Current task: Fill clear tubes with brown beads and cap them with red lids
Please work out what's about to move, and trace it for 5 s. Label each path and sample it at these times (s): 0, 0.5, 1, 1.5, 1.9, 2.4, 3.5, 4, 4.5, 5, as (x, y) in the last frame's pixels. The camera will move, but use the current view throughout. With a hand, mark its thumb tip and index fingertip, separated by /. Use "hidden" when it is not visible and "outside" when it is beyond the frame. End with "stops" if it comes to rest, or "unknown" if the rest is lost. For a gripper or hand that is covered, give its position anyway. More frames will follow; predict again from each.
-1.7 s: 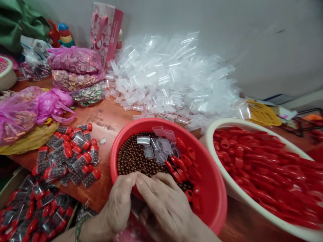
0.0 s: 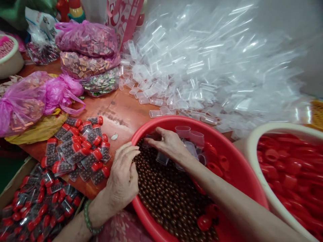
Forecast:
clear plastic tube: (150, 140) (145, 163) (156, 173) (169, 181) (178, 189) (171, 190) (179, 183) (166, 179) stops
red lid: hidden hidden hidden hidden hidden hidden (201, 214) (183, 182) (185, 180) (190, 184)
left hand: (131, 164)/(143, 153) (133, 162)/(145, 155) (163, 193)/(163, 181) (173, 187)/(177, 182) (185, 198)/(184, 188) (188, 206)/(189, 195) (187, 195)/(191, 189) (189, 193)/(178, 184) (187, 190)/(181, 186) (184, 190)/(184, 182)
right hand: (146, 140)/(147, 140) (146, 173)/(148, 172) (152, 178)/(156, 181) (159, 184)/(161, 187) (197, 198)/(179, 182) (195, 212)/(189, 201) (210, 209)/(203, 212) (189, 193)/(182, 194) (189, 193)/(183, 168) (190, 193)/(183, 169)

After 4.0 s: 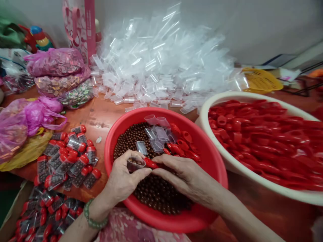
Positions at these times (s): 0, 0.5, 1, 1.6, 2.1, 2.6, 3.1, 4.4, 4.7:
clear plastic tube: (135, 164) (137, 164) (139, 165) (139, 160) (136, 156) (139, 158) (141, 162) (140, 172) (133, 177)
red lid: (150, 163) (150, 160) (151, 162) (152, 160) (147, 160) (156, 152) (141, 154) (136, 161) (135, 167)
left hand: (152, 169)/(144, 165) (150, 167)/(147, 166) (149, 168)/(150, 162) (145, 162)/(147, 156) (140, 160)/(142, 152) (148, 164)/(148, 157) (153, 170)/(149, 172) (128, 154)/(136, 162) (119, 161)/(133, 170)
right hand: (154, 170)/(153, 173) (154, 170)/(146, 151) (154, 169)/(140, 152) (149, 164)/(146, 160) (145, 167)/(141, 161) (152, 157)/(151, 149) (141, 157)/(137, 157) (137, 174)/(127, 156) unknown

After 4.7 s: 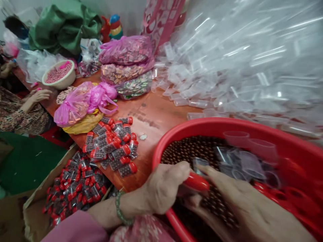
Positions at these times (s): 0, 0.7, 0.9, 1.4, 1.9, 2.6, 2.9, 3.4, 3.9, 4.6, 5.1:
clear plastic tube: (187, 191) (97, 158) stops
red lid: (196, 182) (95, 152) stops
clear plastic tube: (201, 165) (205, 164) (201, 163) (184, 178) (185, 177) (186, 176) (186, 176) (207, 183) (206, 175) (211, 184) (220, 183)
left hand: (182, 166)/(196, 184) (168, 157)/(173, 150) (189, 162)/(197, 160) (185, 160)/(194, 161) (185, 161)/(194, 162) (184, 160)/(195, 162) (185, 164)/(198, 156) (219, 189)/(225, 171) (230, 197)/(229, 184) (229, 203)/(234, 192) (250, 200)/(241, 191)

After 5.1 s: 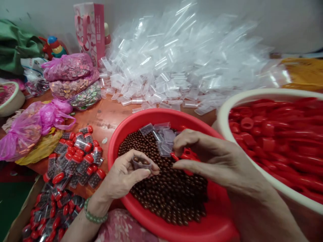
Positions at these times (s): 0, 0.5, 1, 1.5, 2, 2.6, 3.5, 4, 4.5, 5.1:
clear plastic tube: (142, 165) (148, 161) (143, 164) (132, 163) (139, 168) (134, 166) (139, 167) (141, 166) (139, 165) (136, 168)
red lid: hidden (188, 164) (192, 152) (150, 170) (158, 173) (166, 173) (145, 158) (146, 157) (139, 157) (138, 161)
left hand: (153, 170)/(152, 165) (161, 170)/(162, 161) (159, 173)/(156, 165) (149, 166)/(142, 161) (158, 175)/(155, 170) (123, 145)/(148, 159) (146, 174)/(152, 169) (151, 172)/(156, 161) (146, 170)/(152, 169) (149, 173)/(157, 169)
right hand: (170, 163)/(177, 155) (199, 162)/(195, 165) (185, 166)/(184, 154) (156, 178)/(143, 172) (166, 179)/(159, 182) (158, 177)/(160, 165) (150, 159)/(134, 152) (150, 159)/(138, 148) (138, 172)/(133, 150) (139, 174)/(130, 152)

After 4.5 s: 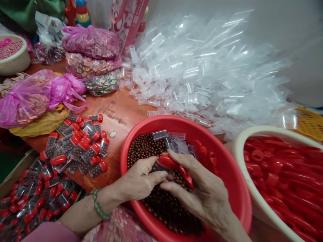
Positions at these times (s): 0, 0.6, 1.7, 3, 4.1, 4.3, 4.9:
red lid: (168, 161) (162, 165) (98, 147) hidden hidden hidden hidden
clear plastic tube: hidden hidden hidden (149, 157) (163, 173) (157, 173) (163, 169)
left hand: (172, 176)/(177, 177) (177, 181)/(181, 178) (93, 145)/(97, 142) (146, 150)/(154, 149) (169, 178)/(181, 171) (168, 177)/(175, 174) (166, 175)/(173, 172)
right hand: (160, 176)/(164, 152) (157, 178)/(160, 153) (191, 157)/(185, 150) (148, 157)/(148, 160) (155, 168)/(155, 172) (157, 177)/(154, 178) (189, 171)/(185, 171)

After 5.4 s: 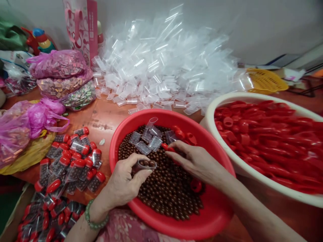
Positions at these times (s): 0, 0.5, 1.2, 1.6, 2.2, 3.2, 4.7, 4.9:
clear plastic tube: (145, 165) (142, 169) (134, 162) (138, 164) (142, 164) (137, 165) hidden hidden
red lid: (167, 147) (159, 160) (147, 163) (156, 159) (152, 157) (139, 156) hidden hidden
left hand: (151, 170)/(152, 165) (157, 176)/(153, 170) (149, 166)/(145, 158) (150, 171)/(150, 164) (152, 171)/(155, 167) (150, 166)/(150, 173) (74, 165)/(82, 154) (123, 172)/(129, 167)
right hand: (165, 152)/(167, 156) (172, 146)/(174, 144) (156, 165)/(146, 151) (160, 161)/(152, 155) (159, 161)/(152, 158) (136, 181)/(136, 149) (164, 148)/(159, 146) (159, 148)/(151, 146)

